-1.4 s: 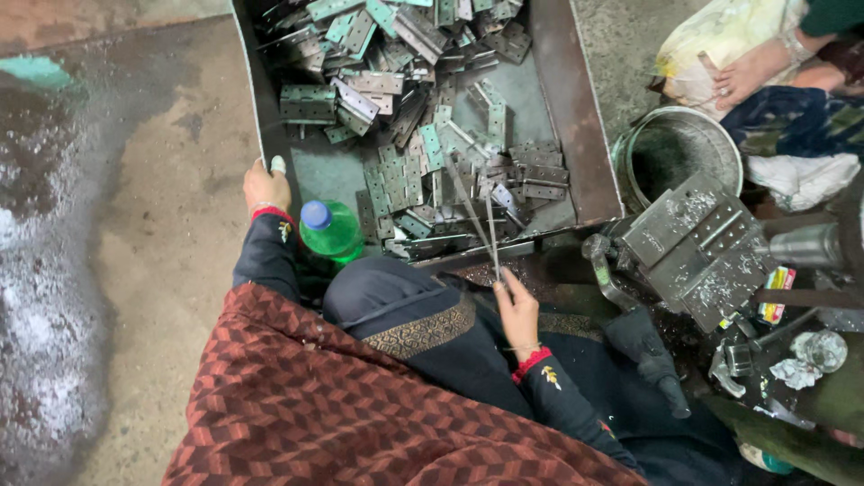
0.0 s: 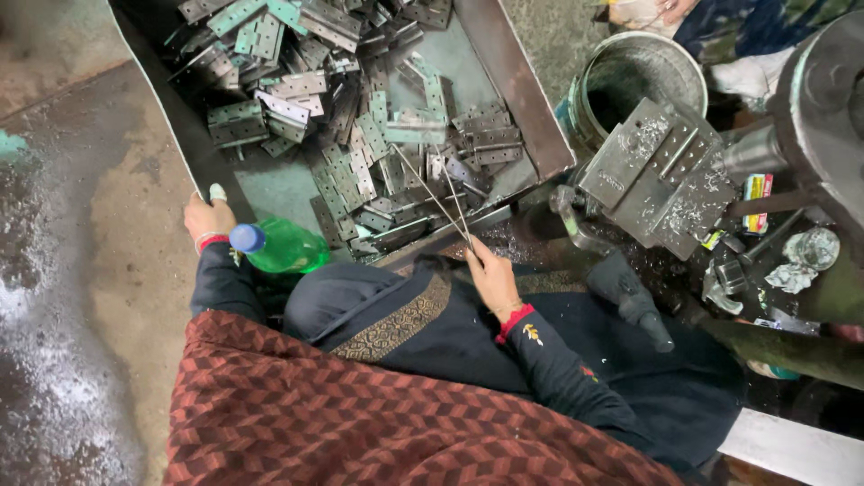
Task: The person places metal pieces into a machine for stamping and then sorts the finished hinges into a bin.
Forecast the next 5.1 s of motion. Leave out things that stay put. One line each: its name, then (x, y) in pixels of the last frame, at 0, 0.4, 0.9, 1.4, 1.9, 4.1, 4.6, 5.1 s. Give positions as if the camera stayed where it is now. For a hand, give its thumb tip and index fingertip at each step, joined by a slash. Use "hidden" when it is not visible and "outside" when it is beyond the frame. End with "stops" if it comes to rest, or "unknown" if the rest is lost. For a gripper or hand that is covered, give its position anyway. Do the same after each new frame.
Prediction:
long metal tongs: (447, 203) (459, 180) (408, 109) (412, 96) (447, 90) (829, 469) outside outside
right hand: (467, 252)/(467, 234) (477, 241)/(479, 222) (437, 162)/(430, 131) (456, 148)/(439, 117) (475, 142)/(474, 111) outside outside outside

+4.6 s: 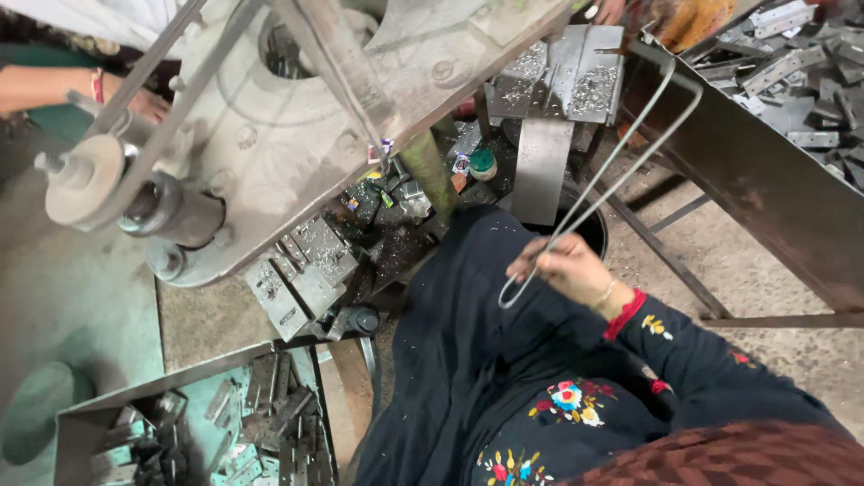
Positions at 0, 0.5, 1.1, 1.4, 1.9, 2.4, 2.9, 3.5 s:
long metal tongs: (605, 182) (611, 106) (726, 60) (709, 103) hidden hidden hidden hidden
right hand: (543, 259)/(527, 255) (589, 120)/(577, 116) (722, 70)/(702, 67) (657, 100)/(638, 101) (434, 272)/(424, 276) (365, 374)/(345, 369) (354, 369)/(336, 358) (365, 337)/(350, 334)

